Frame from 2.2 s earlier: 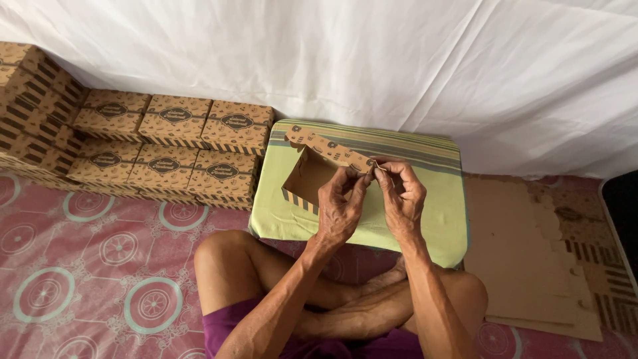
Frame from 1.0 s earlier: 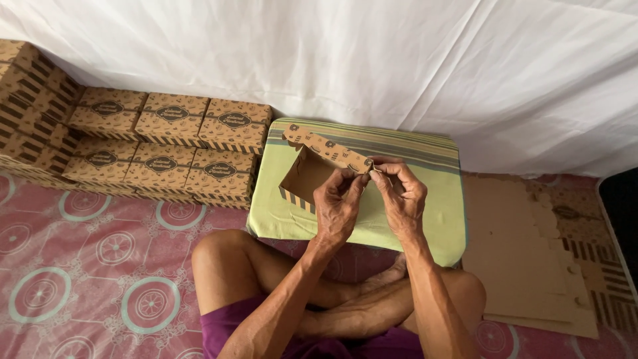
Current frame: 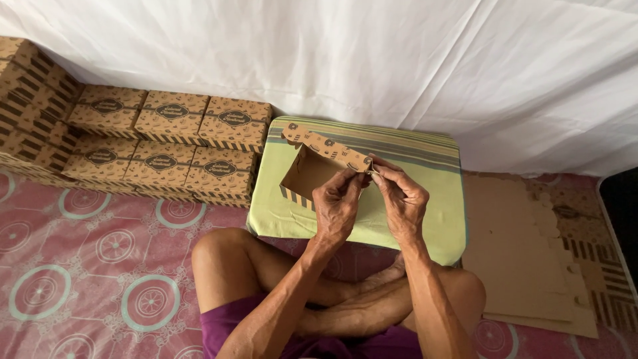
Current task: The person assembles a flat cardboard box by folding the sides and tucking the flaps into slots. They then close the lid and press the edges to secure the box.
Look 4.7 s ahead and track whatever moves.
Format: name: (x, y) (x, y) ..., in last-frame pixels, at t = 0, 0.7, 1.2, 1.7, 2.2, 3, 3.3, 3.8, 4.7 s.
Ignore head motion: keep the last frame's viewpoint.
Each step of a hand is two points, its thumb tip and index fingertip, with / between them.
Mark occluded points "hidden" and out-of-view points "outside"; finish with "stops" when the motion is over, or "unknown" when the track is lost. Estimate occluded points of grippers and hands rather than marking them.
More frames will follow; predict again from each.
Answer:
left hand: (362, 176)/(365, 170) (360, 178)/(362, 173) (366, 182)/(364, 178) (363, 177)/(364, 175) (362, 179)/(363, 178) (359, 179)/(363, 172) (362, 181)/(366, 175) (363, 180)/(369, 176) (363, 179)/(362, 185)

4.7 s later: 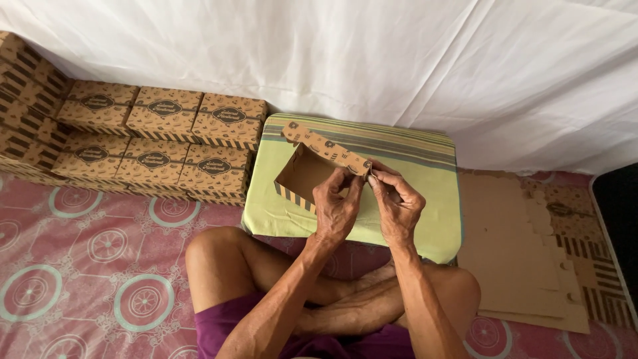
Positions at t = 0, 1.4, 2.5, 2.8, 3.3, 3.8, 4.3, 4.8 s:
left hand: (361, 175)/(360, 181) (360, 179)/(364, 178) (361, 182)/(360, 181) (361, 181)/(361, 181) (365, 166)/(364, 165) (367, 166)/(365, 165) (361, 165)/(365, 164) (372, 165)/(371, 168)
right hand: (369, 177)/(371, 171) (369, 177)/(368, 172) (371, 177)/(369, 174) (371, 176)/(370, 173) (378, 164)/(379, 161) (376, 162)/(376, 161) (376, 163)/(376, 160) (383, 167)/(382, 162)

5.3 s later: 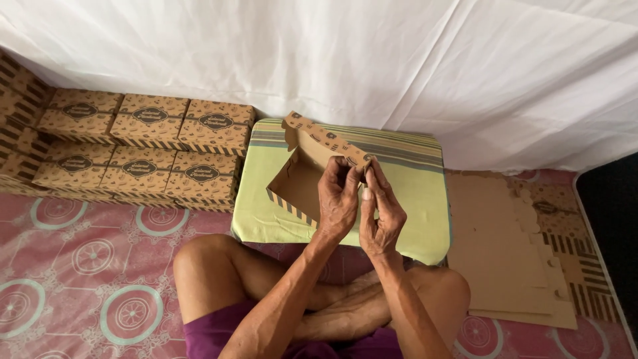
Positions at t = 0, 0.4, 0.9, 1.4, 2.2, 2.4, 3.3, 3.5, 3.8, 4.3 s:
patterned brown cardboard box: (318, 174) (320, 176) (331, 174) (334, 173) (343, 176) (341, 177) (337, 192) stops
left hand: (358, 166)/(359, 171) (355, 173)/(353, 174) (298, 145)/(280, 123) (300, 136)/(294, 144) (301, 149)/(295, 152) (300, 147)/(295, 148) (294, 179)/(314, 169) (296, 197)/(317, 182) (294, 204)/(308, 185) (290, 209)/(304, 190)
right hand: (366, 190)/(365, 169) (362, 177)/(373, 157) (387, 156)/(383, 155) (389, 139)/(387, 150) (394, 140)/(395, 151) (393, 139)/(394, 152) (386, 196)/(373, 175) (385, 206)/(372, 188) (379, 216)/(367, 198) (378, 222)/(364, 201)

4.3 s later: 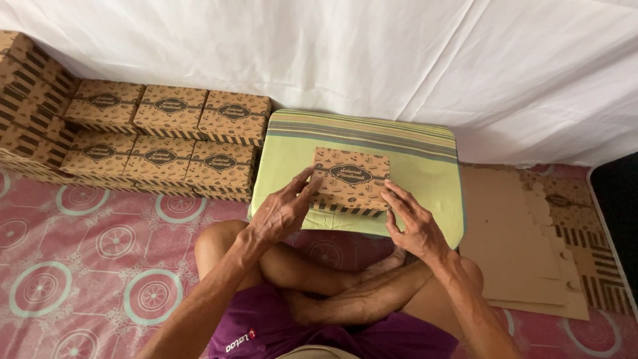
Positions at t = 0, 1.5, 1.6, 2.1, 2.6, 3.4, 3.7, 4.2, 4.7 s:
left hand: (305, 197)/(320, 178) (315, 202)/(325, 192) (308, 201)/(316, 190) (325, 157)/(320, 142) (324, 149)/(321, 142) (378, 157)/(382, 159) (344, 146)/(346, 148) (334, 169)/(324, 146) (344, 202)/(351, 185)
right hand: (392, 212)/(379, 190) (384, 209)/(379, 202) (383, 208)/(379, 201) (374, 161)/(383, 142) (374, 162)/(374, 146) (392, 161)/(385, 148) (391, 161)/(385, 149) (386, 159)/(389, 139) (352, 204)/(347, 189)

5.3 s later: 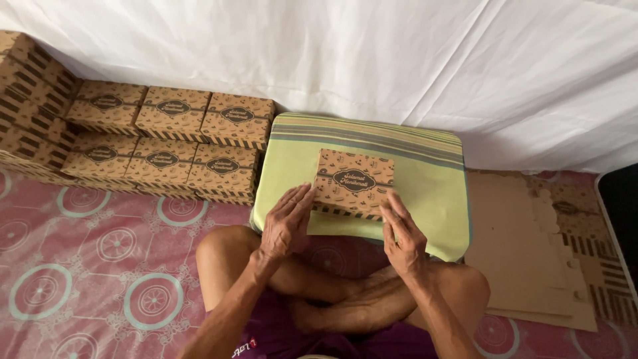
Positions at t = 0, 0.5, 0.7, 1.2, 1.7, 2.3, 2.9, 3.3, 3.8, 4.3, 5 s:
left hand: (312, 203)/(318, 189) (314, 201)/(314, 200) (313, 204)/(312, 206) (315, 203)/(309, 208) (317, 204)/(309, 209) (315, 204)/(310, 208) (358, 175)/(353, 148) (360, 172)/(357, 149) (352, 171)/(354, 148) (352, 172)/(357, 150) (355, 172)/(360, 149)
right hand: (386, 218)/(379, 204) (385, 217)/(382, 204) (388, 217)/(393, 210) (388, 216)/(391, 216) (387, 213)/(391, 218) (386, 214)/(391, 221) (366, 173)/(369, 142) (365, 170)/(362, 149) (364, 172)/(362, 151) (355, 172)/(358, 149) (357, 172)/(360, 147)

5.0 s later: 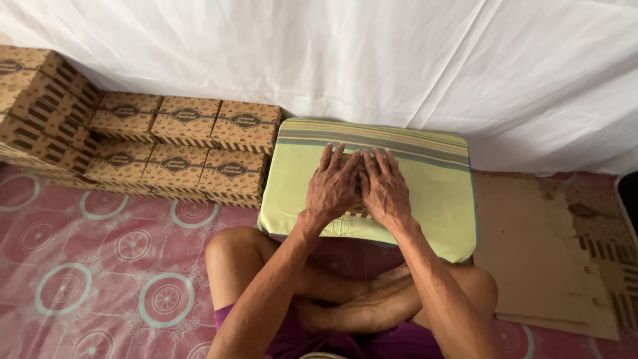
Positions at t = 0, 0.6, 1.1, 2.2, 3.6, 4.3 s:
left hand: (359, 176)/(364, 153) (350, 176)/(359, 153) (354, 176)/(356, 153) (329, 197)/(316, 172) (327, 201)/(320, 169) (315, 215)/(308, 197)
right hand: (361, 176)/(364, 152) (363, 176)/(365, 154) (373, 172)/(370, 153) (382, 196)/(403, 178) (387, 203)/(394, 177) (362, 226)/(387, 198)

